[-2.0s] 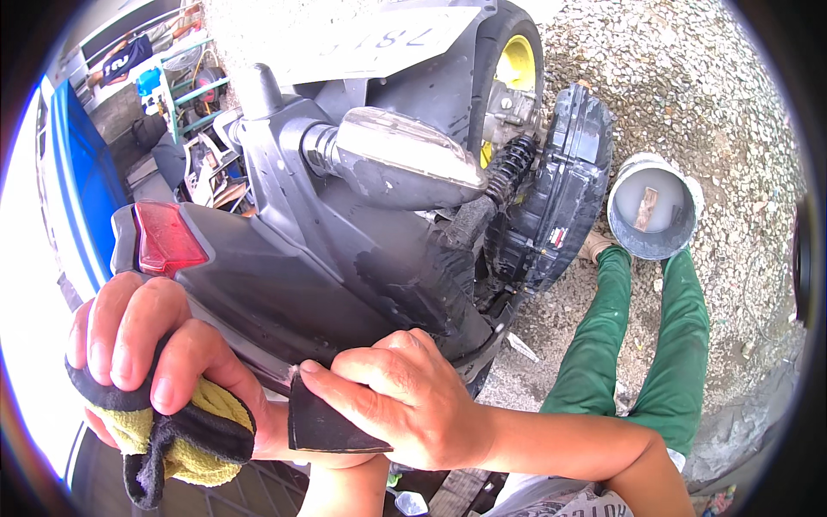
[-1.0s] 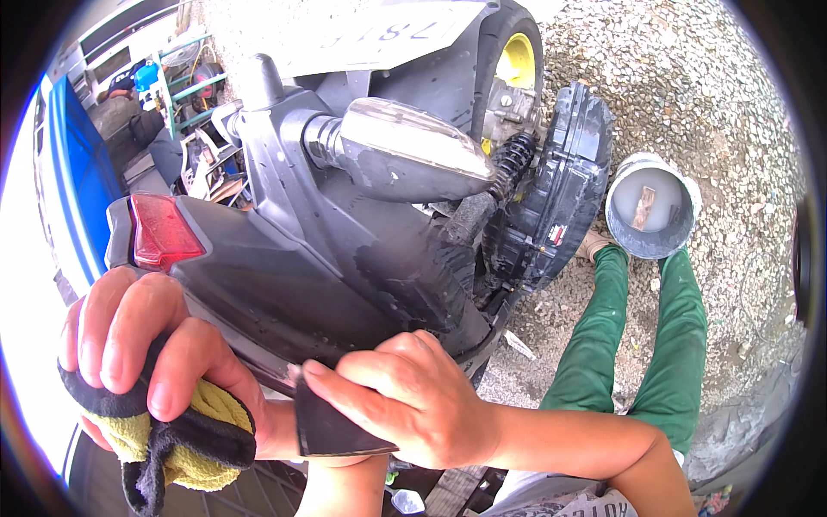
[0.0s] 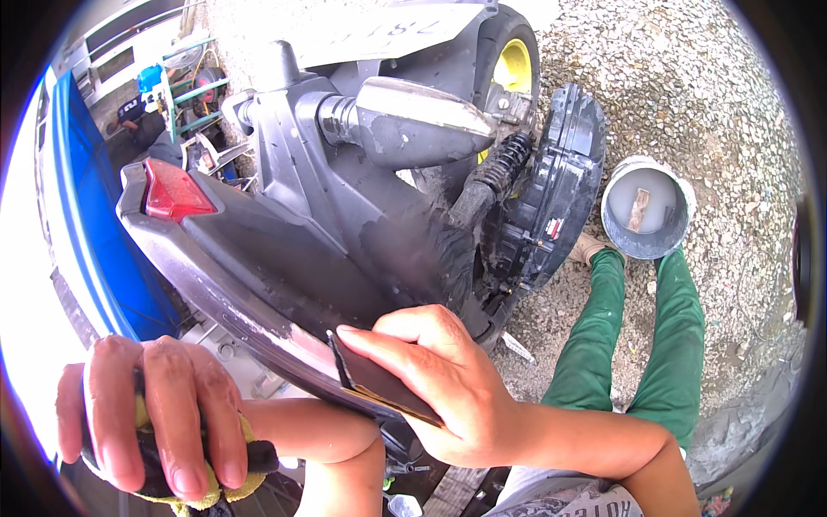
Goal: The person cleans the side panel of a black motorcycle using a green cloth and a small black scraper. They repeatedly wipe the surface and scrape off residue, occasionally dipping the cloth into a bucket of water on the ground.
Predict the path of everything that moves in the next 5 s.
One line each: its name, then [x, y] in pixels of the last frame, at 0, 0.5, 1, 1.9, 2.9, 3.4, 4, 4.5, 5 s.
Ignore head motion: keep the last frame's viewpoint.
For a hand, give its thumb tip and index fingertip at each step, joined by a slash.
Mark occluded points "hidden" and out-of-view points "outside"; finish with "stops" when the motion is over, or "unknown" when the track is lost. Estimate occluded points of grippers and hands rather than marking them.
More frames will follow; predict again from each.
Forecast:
green and black cloth: [174, 459] [228, 458] [139, 419] [148, 414] [151, 409] [151, 408] [156, 398] [159, 401] [152, 402]
small black scraper (folded sandpaper): [375, 384] [352, 390] [327, 387] [358, 417] [320, 405] [358, 417] [355, 414] [316, 399] [374, 420]
left hand: [113, 467]/[85, 444] [130, 414]/[171, 405] [44, 346]/[63, 268] [59, 349]/[71, 318] [56, 338]/[66, 304] [60, 337]/[69, 298] [63, 337]/[72, 290] [65, 342]/[84, 314] [52, 333]/[65, 300]
right hand: [381, 395]/[347, 323] [376, 395]/[334, 338] [365, 386]/[310, 330] [380, 410]/[340, 365] [356, 407]/[310, 347] [377, 413]/[338, 362] [380, 411]/[343, 359] [362, 403]/[317, 344] [397, 416]/[359, 371]

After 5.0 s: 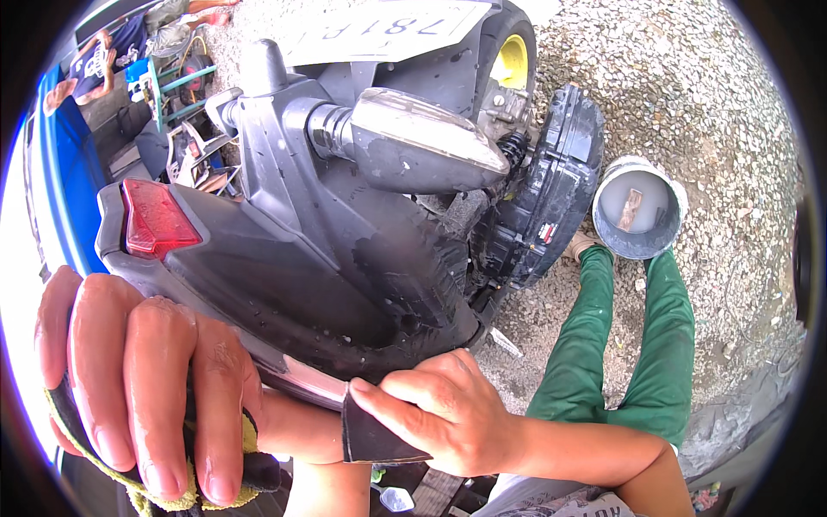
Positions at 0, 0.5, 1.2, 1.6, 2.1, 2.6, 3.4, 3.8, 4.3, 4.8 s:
green and black cloth: [168, 465] [170, 484] [188, 467] [201, 506] [183, 479] [135, 496] [160, 493] [167, 494] [268, 504] hidden
small black scraper (folded sandpaper): [372, 434] [359, 408] [530, 301] [613, 212] [631, 229] [626, 283] [379, 393] [380, 408] [367, 421] [366, 417]
left hand: [57, 412]/[61, 381] [71, 443]/[65, 386] [76, 457]/[79, 410] unknown
right hand: [393, 428]/[356, 389] [352, 462]/[309, 340] [538, 320]/[524, 292] [616, 219]/[617, 203] [636, 232]/[637, 224] [618, 288]/[612, 266] [375, 404]/[373, 374] [383, 421]/[346, 373] [373, 447]/[351, 373] [367, 443]/[349, 381]

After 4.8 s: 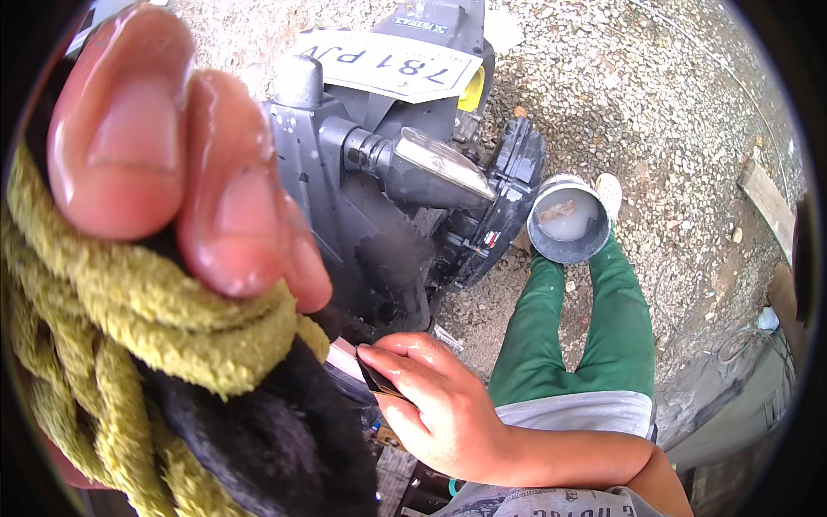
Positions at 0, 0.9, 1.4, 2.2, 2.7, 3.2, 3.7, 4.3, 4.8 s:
green and black cloth: [174, 368] [211, 403] [209, 401] [230, 386] [227, 379] [222, 400] [214, 393] [225, 380] [198, 382]

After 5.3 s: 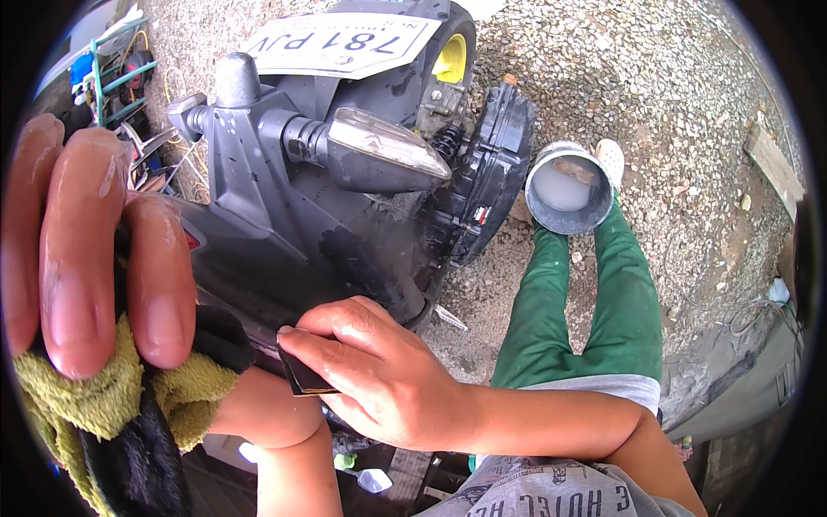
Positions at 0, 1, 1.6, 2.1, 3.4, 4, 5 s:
green and black cloth: [129, 411] [129, 406] [123, 404] [122, 412] [84, 341] [275, 453] [187, 426]
small black scraper (folded sandpaper): [305, 375] [357, 342] [349, 331] [331, 338] [392, 330] [322, 344] [335, 362]
right hand: [324, 387]/[282, 331] [356, 360]/[332, 318] [354, 341]/[333, 323] [338, 352]/[316, 321] [371, 341]/[366, 320] [327, 366]/[326, 332] [331, 372]/[330, 341]

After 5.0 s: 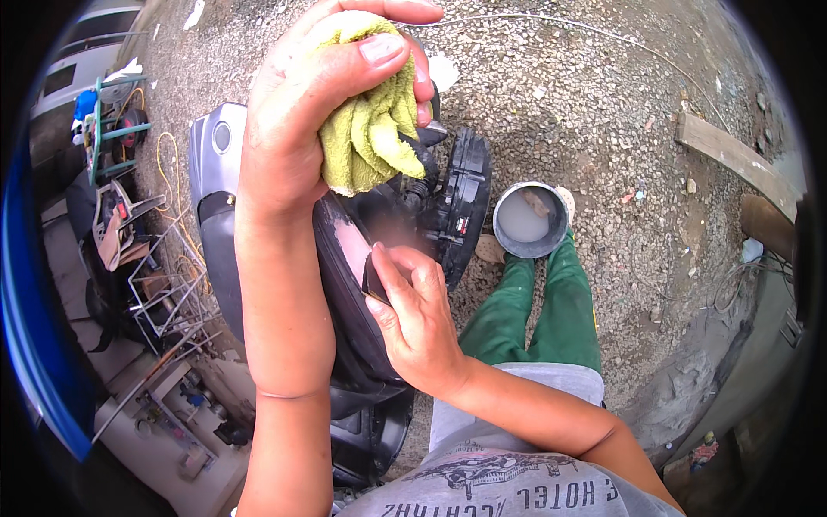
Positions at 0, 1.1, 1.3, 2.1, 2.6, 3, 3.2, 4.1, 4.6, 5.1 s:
green and black cloth: [366, 116] [370, 119] [372, 118] [370, 116] [349, 255] [362, 297] [350, 252] [368, 124] [370, 118] [370, 130]
small black scraper (folded sandpaper): [373, 278] [354, 249] [373, 279] [418, 236] [372, 242] [387, 261] [366, 234] [386, 216] [402, 252] [385, 220]
left hand: [365, 41]/[421, 9] [364, 43]/[403, 13] [363, 48]/[398, 17] [347, 63]/[391, 16] [305, 168]/[327, 169] [292, 214]/[334, 241] [263, 154]/[337, 178] [364, 27]/[402, 19] [376, 36]/outside [360, 51]/[386, 32]
right hand: [366, 303]/[375, 245] [349, 277]/[358, 216] [367, 303]/[374, 246] [407, 246]/[400, 228] [364, 255]/[375, 243] [361, 259]/[378, 250] [348, 240]/[366, 231] [353, 223]/[365, 212] [372, 255]/[383, 241] [355, 237]/[366, 224]

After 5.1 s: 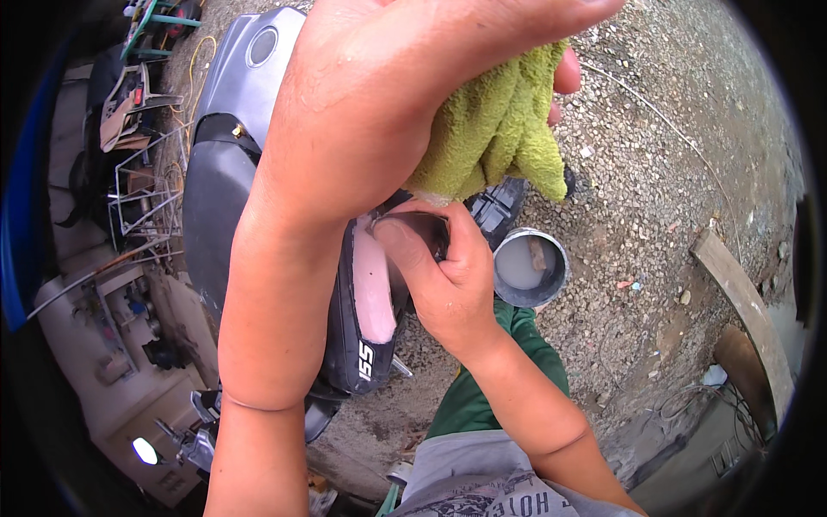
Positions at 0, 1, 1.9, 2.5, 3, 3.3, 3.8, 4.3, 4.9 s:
green and black cloth: [498, 129] [524, 115] [491, 47] [356, 300] [514, 367] [524, 315] [530, 309] [536, 302] [606, 319]
small black scraper (folded sandpaper): [416, 233] [379, 243] [489, 324] [616, 322] [582, 305] [548, 295] [551, 285] [554, 275] hidden
right hand: [373, 239]/[391, 227] [359, 259]/[383, 235] [461, 325]/[482, 311] [610, 323]/[614, 313] [588, 325]/[581, 299] [546, 299]/[550, 294] [529, 267]/[531, 263] [551, 282]/[556, 270] [687, 198]/[668, 176]

